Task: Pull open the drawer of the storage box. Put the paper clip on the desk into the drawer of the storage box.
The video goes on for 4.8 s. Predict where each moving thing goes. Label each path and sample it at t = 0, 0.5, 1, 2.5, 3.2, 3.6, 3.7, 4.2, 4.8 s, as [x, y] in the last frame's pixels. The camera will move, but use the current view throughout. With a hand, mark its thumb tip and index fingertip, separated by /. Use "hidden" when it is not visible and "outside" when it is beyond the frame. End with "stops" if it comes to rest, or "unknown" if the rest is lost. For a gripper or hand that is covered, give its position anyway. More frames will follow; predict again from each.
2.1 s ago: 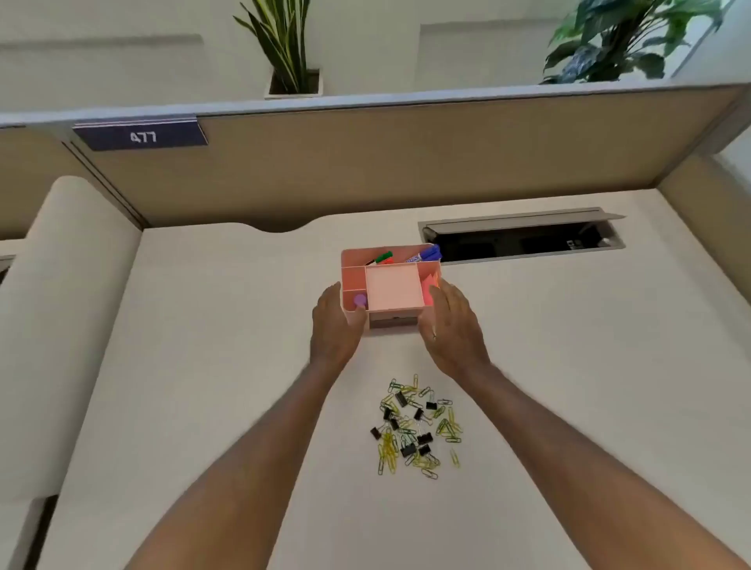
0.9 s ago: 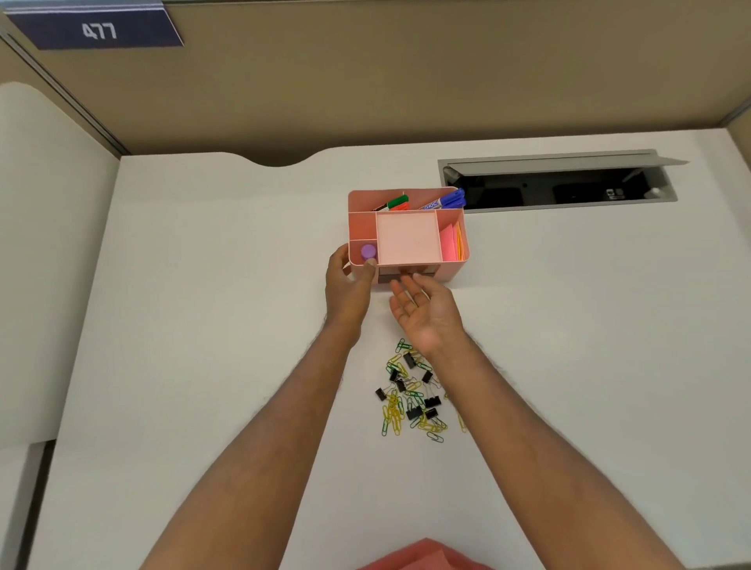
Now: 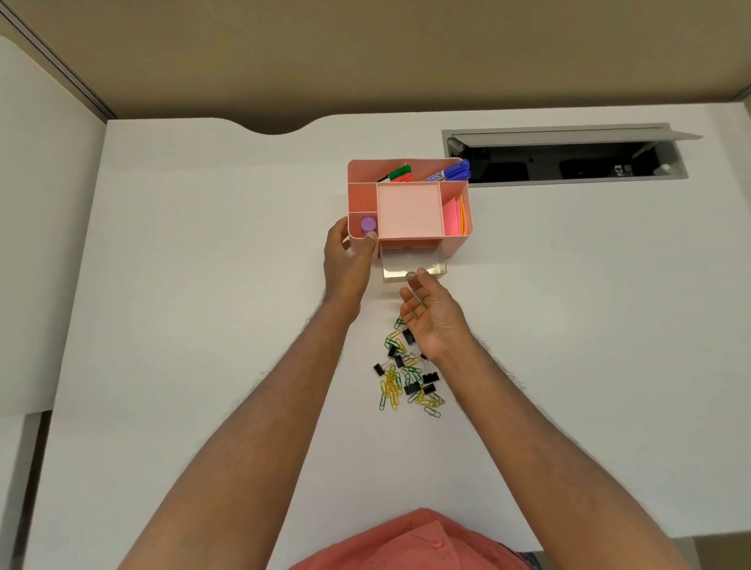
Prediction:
few green and yellow paper clips: hidden hidden hidden [407, 336] [398, 326] [398, 286] [399, 268] [404, 264] [397, 269]
few yellow paper clips: hidden hidden hidden [436, 340] [445, 296] [419, 261] [417, 265] [419, 267] [410, 267]
left hand: [371, 231]/[351, 219] [389, 335]/[395, 309] [393, 338]/[398, 329] [400, 338]/[405, 332] [388, 334]/[395, 330] [387, 291]/[392, 288] [389, 273]/[395, 270] [395, 266]/[401, 259] [393, 373]/[390, 375]
right hand: [416, 271]/[413, 275] [439, 333]/[440, 311] [428, 337]/[422, 330] [447, 343]/[440, 341] [444, 302]/[445, 293] [425, 258]/[423, 258] [424, 260]/[424, 261] [428, 275]/[421, 264] [477, 378]/[478, 368]

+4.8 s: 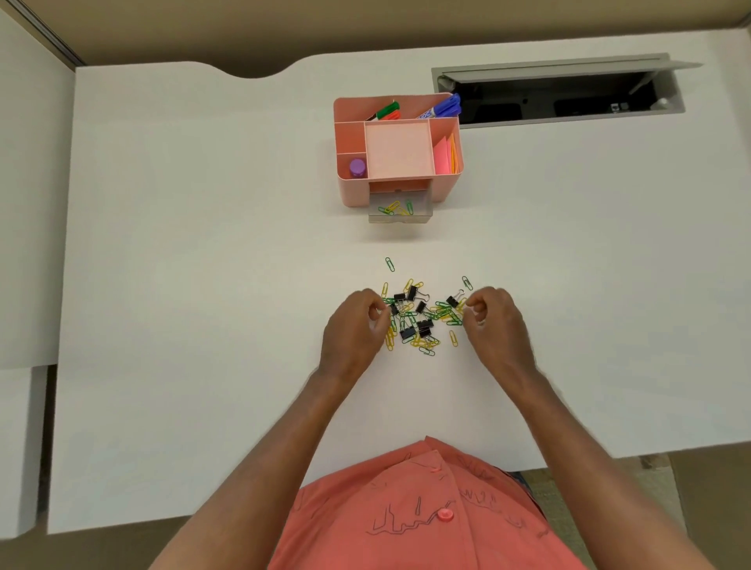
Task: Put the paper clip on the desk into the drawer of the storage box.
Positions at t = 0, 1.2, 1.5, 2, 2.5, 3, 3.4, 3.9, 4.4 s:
bunch of yellow and green paper clips: [461, 309] [464, 312] [444, 233] [408, 204] [414, 209] [405, 208] hidden hidden hidden
bunch of yellow paper clips: [390, 335] [388, 329] [385, 332] [382, 239] [398, 204] [391, 207] hidden hidden hidden
bunch of yellow and green paper clips: hidden hidden hidden hidden hidden hidden [433, 340] [444, 325] [458, 324]
left hand: [387, 314]/[384, 316] [376, 339]/[384, 334] [379, 338]/[388, 331] [381, 240]/[385, 233] [391, 195]/[396, 184] [386, 356]/[381, 334] [388, 347]/[391, 321] [388, 340]/[390, 341] [394, 341]/[397, 341]
right hand: [469, 316]/[470, 306] [460, 314]/[456, 313] [447, 241]/[440, 236] [419, 201]/[412, 192] [432, 212]/[419, 208] [457, 326]/[459, 315] [429, 354]/[439, 312] [445, 333]/[442, 322] [462, 338]/[458, 323]

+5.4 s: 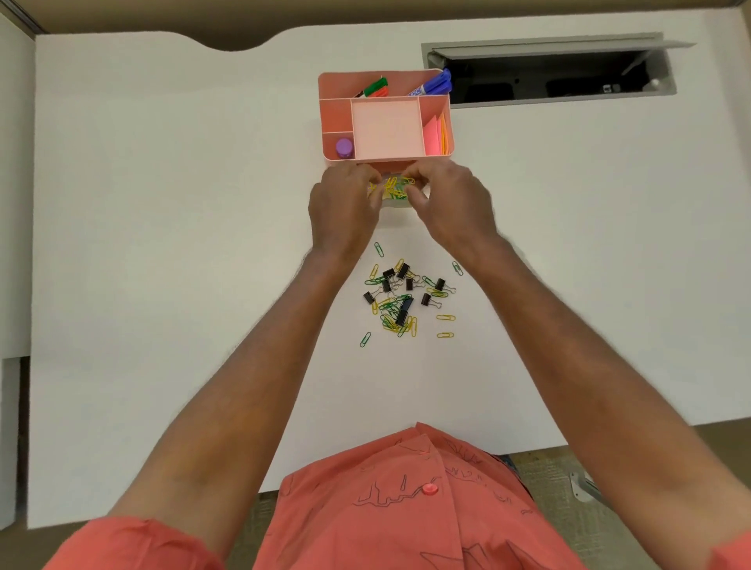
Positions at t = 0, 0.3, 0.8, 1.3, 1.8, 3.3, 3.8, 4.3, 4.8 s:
bunch of yellow and green paper clips: [406, 183] [393, 181] [391, 189] hidden hidden hidden hidden hidden hidden
bunch of yellow and green paper clips: hidden hidden [389, 313] [390, 321] [380, 308] [394, 181] [381, 186] hidden hidden
left hand: [376, 189]/[376, 183] [371, 270]/[374, 265] [385, 343]/[375, 303] [385, 324]/[384, 318] [382, 312]/[385, 303] [381, 182]/[388, 174] [375, 304]/[375, 292] [370, 334]/[375, 316] [382, 316]/[384, 286]
right hand: [412, 182]/[405, 176] [405, 174]/[401, 166] [455, 295]/[452, 285] [416, 344]/[431, 312] [418, 333]/[419, 313] [446, 329]/[435, 322] [413, 185]/[408, 180] [428, 202]/[416, 196] [445, 331]/[438, 294]

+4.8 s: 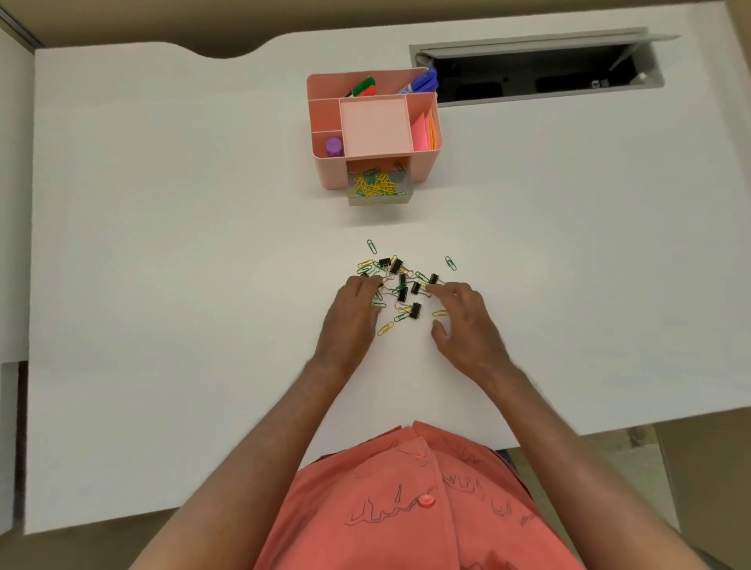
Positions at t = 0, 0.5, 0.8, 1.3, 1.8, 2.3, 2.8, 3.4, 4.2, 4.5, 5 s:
green paper clip: [451, 263] [451, 263] [451, 263] [451, 263] [451, 263] [451, 263] [451, 263] [449, 281] [453, 282] [459, 281] [461, 291]
left hand: [376, 313]/[376, 282] [381, 331]/[379, 302] [379, 325]/[380, 304] [377, 321]/[379, 322] [368, 270]/[369, 268] [365, 171]/[366, 163] [369, 279]/[372, 272] [370, 303]/[371, 304] [367, 269]/[366, 259] [360, 270]/[362, 271] [362, 280]/[371, 275]
right hand: [439, 326]/[431, 289] [442, 316]/[438, 310] [446, 321]/[441, 314] [439, 316]/[430, 311] [395, 172]/[386, 168] [442, 201]/[429, 195] [460, 273]/[460, 258] [462, 282]/[457, 278] [460, 285]/[456, 280] [470, 285]/[462, 277] [471, 300]/[465, 289]

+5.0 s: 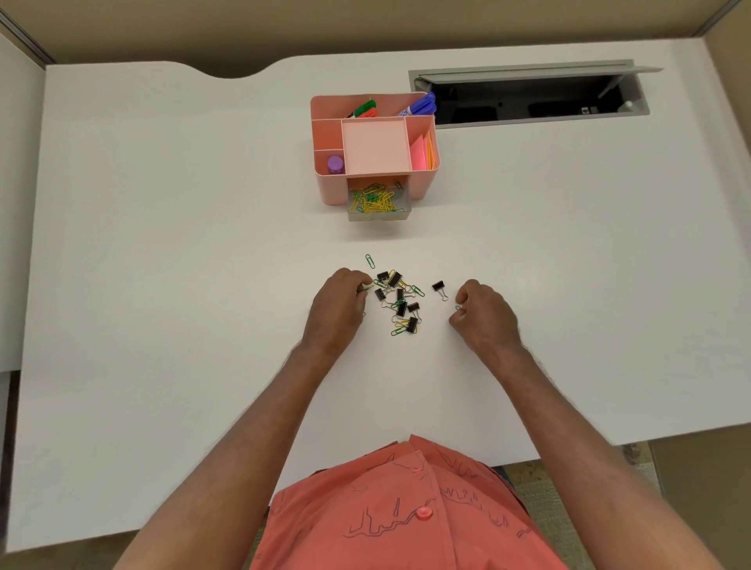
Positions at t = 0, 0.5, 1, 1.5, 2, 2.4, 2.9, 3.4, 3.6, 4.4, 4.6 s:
green paper clip: [397, 331] [395, 332] [400, 335] [399, 338] [382, 353] stops
black binder clip: [394, 280] [394, 280] [394, 280] [394, 280] [394, 280] [394, 280] [394, 280] [394, 280] [394, 280] [433, 273] hidden
left hand: [360, 294]/[369, 289] [388, 337]/[390, 333] [388, 332]/[390, 336] [382, 340]/[391, 341] [365, 301]/[378, 297] [360, 186]/[373, 181] [359, 268]/[367, 259] [367, 267]/[369, 265] [364, 268]/[368, 270] [353, 319]/[358, 317] [353, 317]/[357, 315]
right hand: [467, 315]/[461, 305] [427, 302]/[418, 297] [417, 308]/[411, 308] [428, 264]/[425, 257] [402, 192]/[386, 191] [429, 227]/[416, 223] [429, 288]/[426, 282] [429, 288]/[426, 286] [418, 281]/[416, 271] [431, 285]/[428, 267] [407, 283]/[409, 270]

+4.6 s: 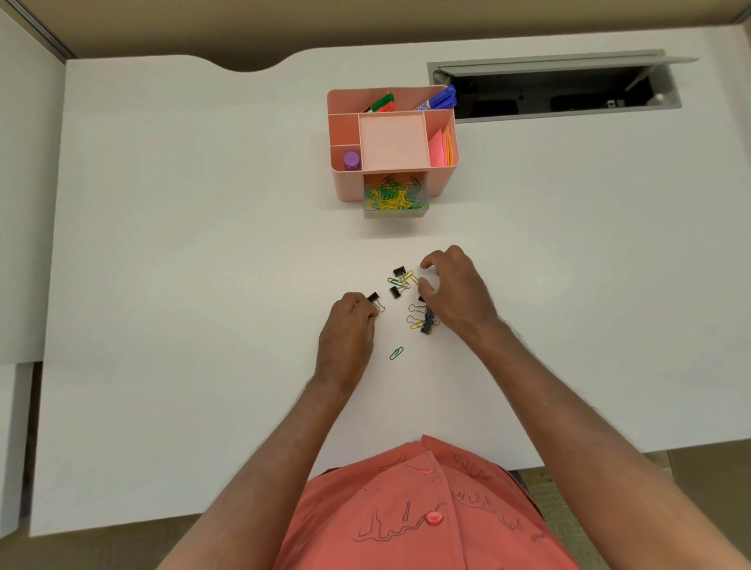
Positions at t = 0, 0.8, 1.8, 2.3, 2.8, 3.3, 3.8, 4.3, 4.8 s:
left hand: [368, 316]/[371, 314] [368, 309]/[374, 301] [381, 280]/[387, 274] [384, 282]/[388, 284] [376, 284]/[386, 288] [381, 281]/[391, 284] [372, 273]/[384, 271] [385, 189]/[396, 187] [403, 235]/[408, 228]
right hand: [423, 282]/[425, 269] [441, 280]/[438, 273] [417, 275]/[414, 264] [424, 286]/[426, 284] [429, 262]/[430, 258] [411, 185]/[402, 185] [423, 298]/[417, 294] [424, 326]/[421, 326] [440, 321]/[434, 315]

